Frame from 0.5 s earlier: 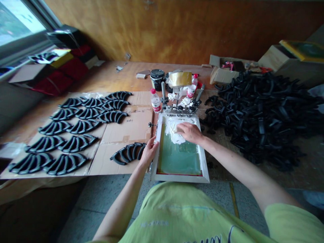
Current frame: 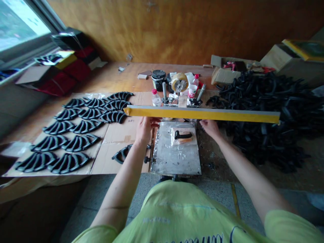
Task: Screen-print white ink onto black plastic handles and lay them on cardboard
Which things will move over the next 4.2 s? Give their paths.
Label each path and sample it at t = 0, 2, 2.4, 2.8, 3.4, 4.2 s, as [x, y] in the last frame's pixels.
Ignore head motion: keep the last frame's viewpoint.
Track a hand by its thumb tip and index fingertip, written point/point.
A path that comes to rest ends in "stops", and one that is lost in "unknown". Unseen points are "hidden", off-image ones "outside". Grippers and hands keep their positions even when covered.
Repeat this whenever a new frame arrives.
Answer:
screen-printing frame with yellow edge: [195, 114] [202, 112] stops
black plastic handle: [183, 136] [150, 157] [112, 167] [110, 165] [109, 163] [107, 160]
black plastic handle: hidden hidden [194, 133] [180, 135] stops
fan-shaped bunch of black handles: [125, 154] [125, 154] [125, 154] [125, 154] [113, 156] [108, 151]
left hand: [147, 111]/[155, 112] [148, 150]/[149, 153] [111, 164]/[117, 166] unknown
right hand: [199, 122]/[200, 121] [213, 130]/[211, 129] [193, 135]/[192, 133] [181, 138]/[179, 136] [133, 156]/[134, 152] [130, 154]/[132, 154]

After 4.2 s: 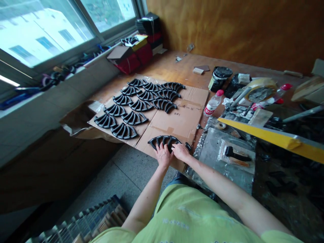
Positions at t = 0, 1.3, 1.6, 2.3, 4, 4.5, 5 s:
screen-printing frame with yellow edge: [276, 137] [290, 154] [246, 168] [231, 170] [304, 156] [304, 156] [266, 180]
small ink-covered squeegee: [260, 118] [260, 118] [260, 118] [249, 145] [286, 129] stops
black plastic handle: [237, 156] [237, 156] hidden hidden hidden [182, 151] [182, 151]
fan-shaped bunch of black handles: [165, 142] [163, 119] stops
left hand: [172, 151]/[167, 145] [224, 123]/[225, 119] [223, 139]/[223, 140] [212, 152]/[207, 145] unknown
right hand: [173, 148]/[173, 148] [225, 161]/[227, 149] unknown

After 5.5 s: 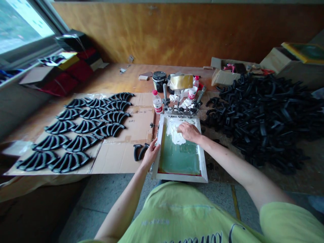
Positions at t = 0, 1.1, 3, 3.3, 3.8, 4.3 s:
screen-printing frame with yellow edge: [180, 148] [195, 120] [181, 149] [180, 148] [181, 149] [186, 138]
small ink-covered squeegee: [179, 130] [182, 104] [182, 104] [179, 129] [178, 139] [182, 108]
left hand: [160, 145]/[157, 139] [148, 113]/[155, 114] [158, 142]/[156, 137] [159, 145]/[157, 139] [159, 144]/[157, 139] [144, 123]/[155, 123]
right hand: [183, 131]/[180, 132] [205, 118]/[204, 116] [194, 119]/[194, 110] [182, 130]/[180, 131] [182, 140]/[179, 141] [203, 110]/[202, 107]

